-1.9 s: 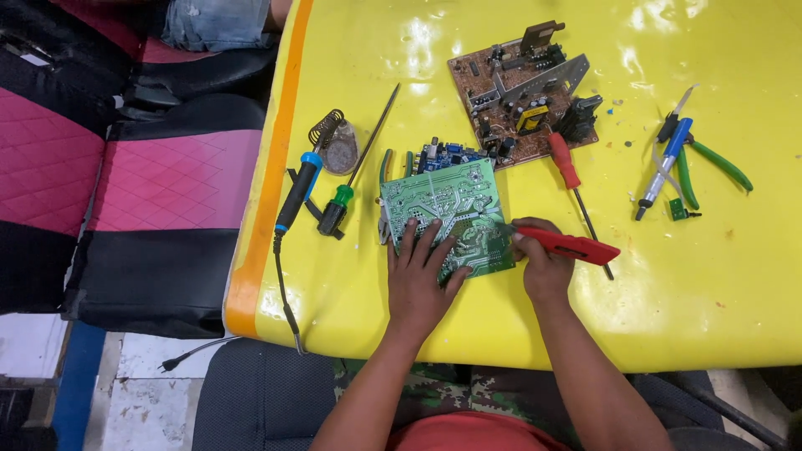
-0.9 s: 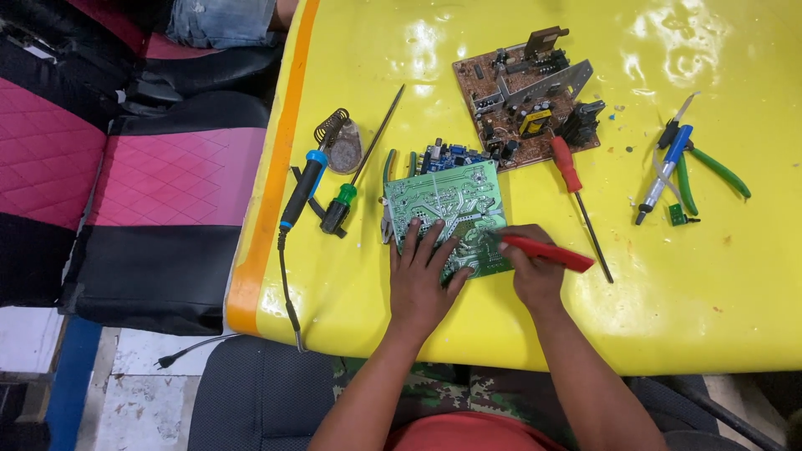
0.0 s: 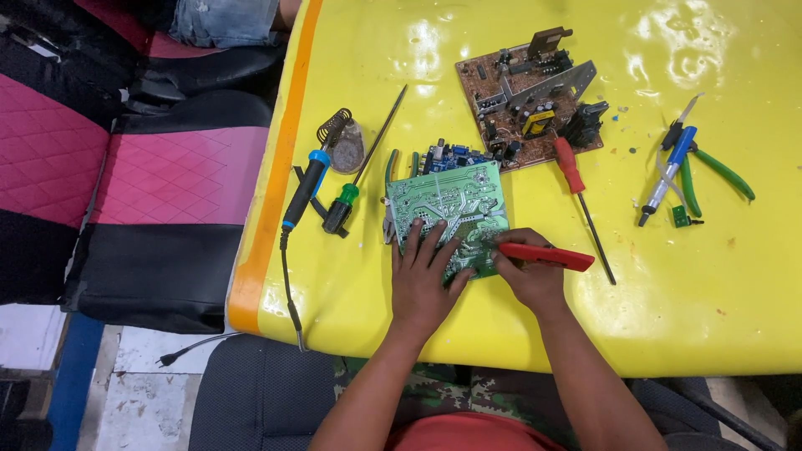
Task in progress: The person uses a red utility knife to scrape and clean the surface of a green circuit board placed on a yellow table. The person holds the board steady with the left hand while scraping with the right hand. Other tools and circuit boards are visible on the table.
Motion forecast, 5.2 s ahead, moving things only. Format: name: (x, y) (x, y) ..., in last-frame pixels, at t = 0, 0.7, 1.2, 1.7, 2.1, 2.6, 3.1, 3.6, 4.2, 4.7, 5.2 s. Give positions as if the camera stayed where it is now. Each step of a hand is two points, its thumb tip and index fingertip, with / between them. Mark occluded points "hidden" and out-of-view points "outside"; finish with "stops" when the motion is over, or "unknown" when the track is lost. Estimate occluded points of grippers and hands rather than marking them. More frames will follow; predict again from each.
red utility knife: (544, 254) (541, 254) (548, 244) (540, 248) (544, 243) (550, 242) (545, 244) (549, 241) (554, 238) (549, 259) (530, 266)
right hand: (493, 254)/(495, 241) (490, 253)/(494, 242) (495, 240)/(503, 231) (491, 252)/(494, 242) (492, 246)/(497, 236) (495, 244)/(503, 232) (490, 242)/(496, 232) (493, 241)/(500, 229) (494, 242)/(505, 229) (505, 234)/(508, 221) (501, 312)/(516, 210)

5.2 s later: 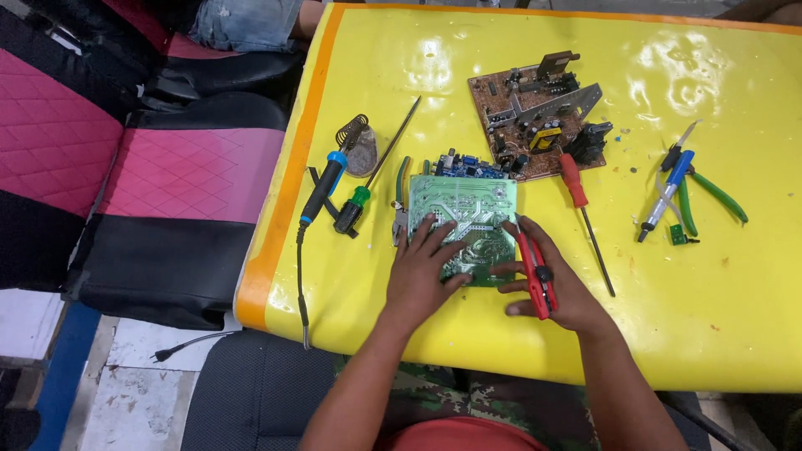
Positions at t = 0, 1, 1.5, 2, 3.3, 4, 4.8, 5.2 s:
red utility knife: (535, 272) (548, 257) stops
right hand: (505, 315)/(523, 218) (494, 246)/(500, 231) (490, 246)/(497, 233) stops

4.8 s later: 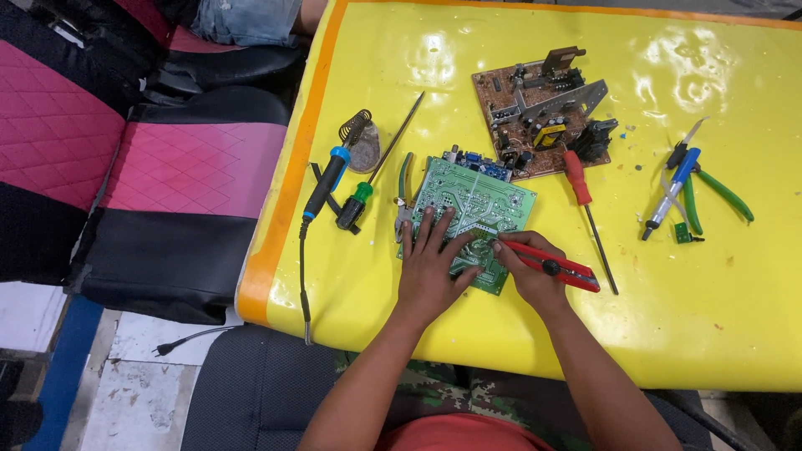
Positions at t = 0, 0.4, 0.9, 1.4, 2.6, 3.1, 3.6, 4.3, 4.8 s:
red utility knife: (546, 263) (547, 260) (563, 260) (555, 262) (570, 270) (548, 281) (550, 271) (557, 267) (577, 274)
left hand: (482, 266)/(473, 236) (482, 268)/(473, 236) (483, 271)/(493, 248) (481, 275)/(484, 244) (460, 263)/(445, 230) (464, 267)/(455, 235) stops
right hand: (494, 244)/(499, 235) (495, 245)/(499, 237) (511, 236)/(515, 229) (502, 241)/(507, 233) (524, 245)/(525, 225) (506, 260)/(504, 248) (508, 262)/(506, 246) (510, 250)/(516, 239) (529, 260)/(538, 233)

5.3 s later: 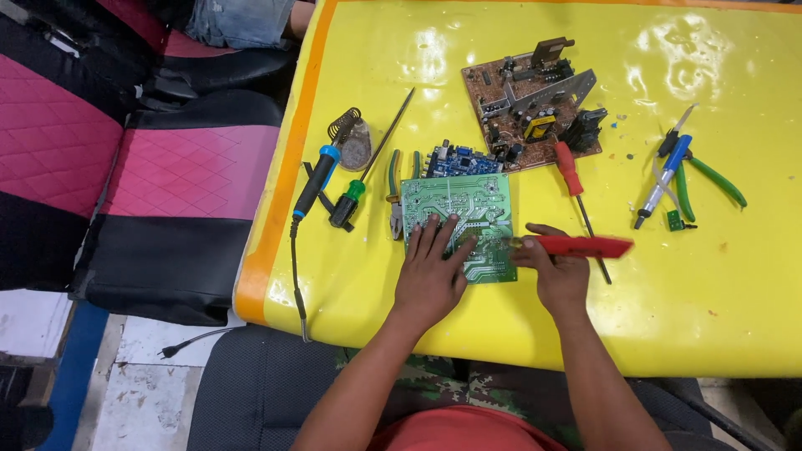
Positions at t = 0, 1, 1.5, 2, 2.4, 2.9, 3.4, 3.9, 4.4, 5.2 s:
red utility knife: (575, 246) (566, 242) (554, 255) (554, 251) (552, 252) (553, 252) (550, 254) (553, 254) (554, 253) (567, 252)
right hand: (528, 243)/(530, 230) (515, 242)/(519, 230) (508, 245)/(517, 226) (512, 246)/(514, 228) (509, 251)/(512, 233) (510, 249)/(513, 233) (508, 250)/(510, 234) (510, 250)/(512, 236) (512, 250)/(514, 234) (519, 244)/(522, 228)

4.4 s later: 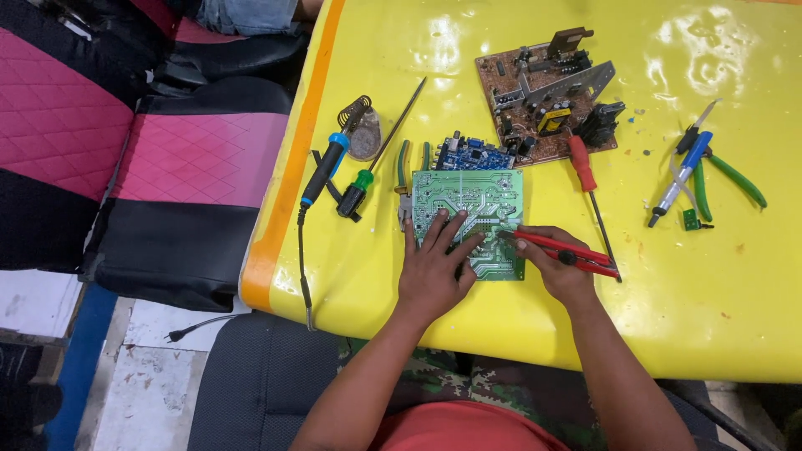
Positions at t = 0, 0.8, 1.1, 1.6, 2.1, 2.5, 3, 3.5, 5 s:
red utility knife: (563, 249) (576, 249) (582, 246) (592, 246) (591, 251) (569, 241) (551, 280) (553, 280) (563, 241)
left hand: (467, 261)/(484, 237) (467, 261)/(484, 237) (471, 264)/(495, 236) (472, 268)/(493, 238) (471, 289)/(463, 232) (483, 286)/(462, 231) (483, 285)/(463, 232) (483, 290)/(462, 233) (448, 251)/(411, 216)
right hand: (520, 245)/(522, 229) (528, 239)/(531, 224) (541, 232)/(543, 218) (561, 224)/(553, 216) (536, 254)/(536, 242) (519, 245)/(528, 224) (513, 257)/(516, 250) (513, 267)/(515, 256) (512, 236)/(521, 222)

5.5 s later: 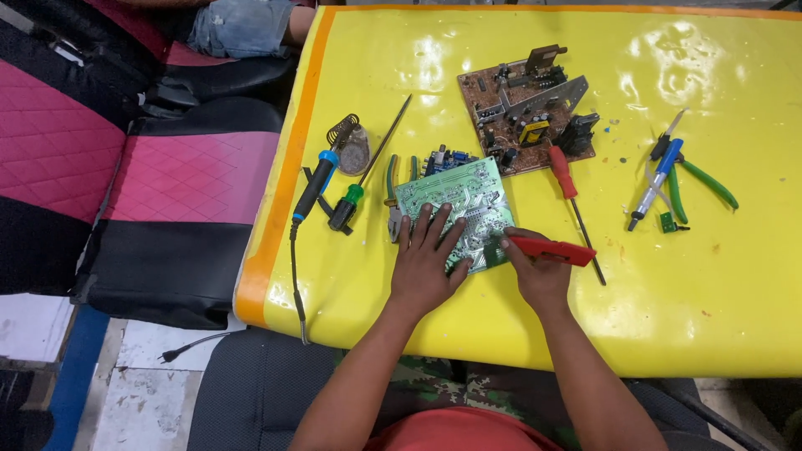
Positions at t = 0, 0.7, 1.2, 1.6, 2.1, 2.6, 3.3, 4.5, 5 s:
red utility knife: (549, 248) (553, 239) (560, 241) (556, 243) (541, 251) (551, 245) (538, 250) (557, 233) (551, 232)
right hand: (500, 247)/(509, 233) (503, 247)/(509, 235) (509, 243)/(515, 233) (505, 246)/(511, 235) (496, 252)/(502, 240) (502, 243)/(510, 233) (491, 250)/(499, 239) (509, 235)/(516, 225) (497, 225)/(506, 218)

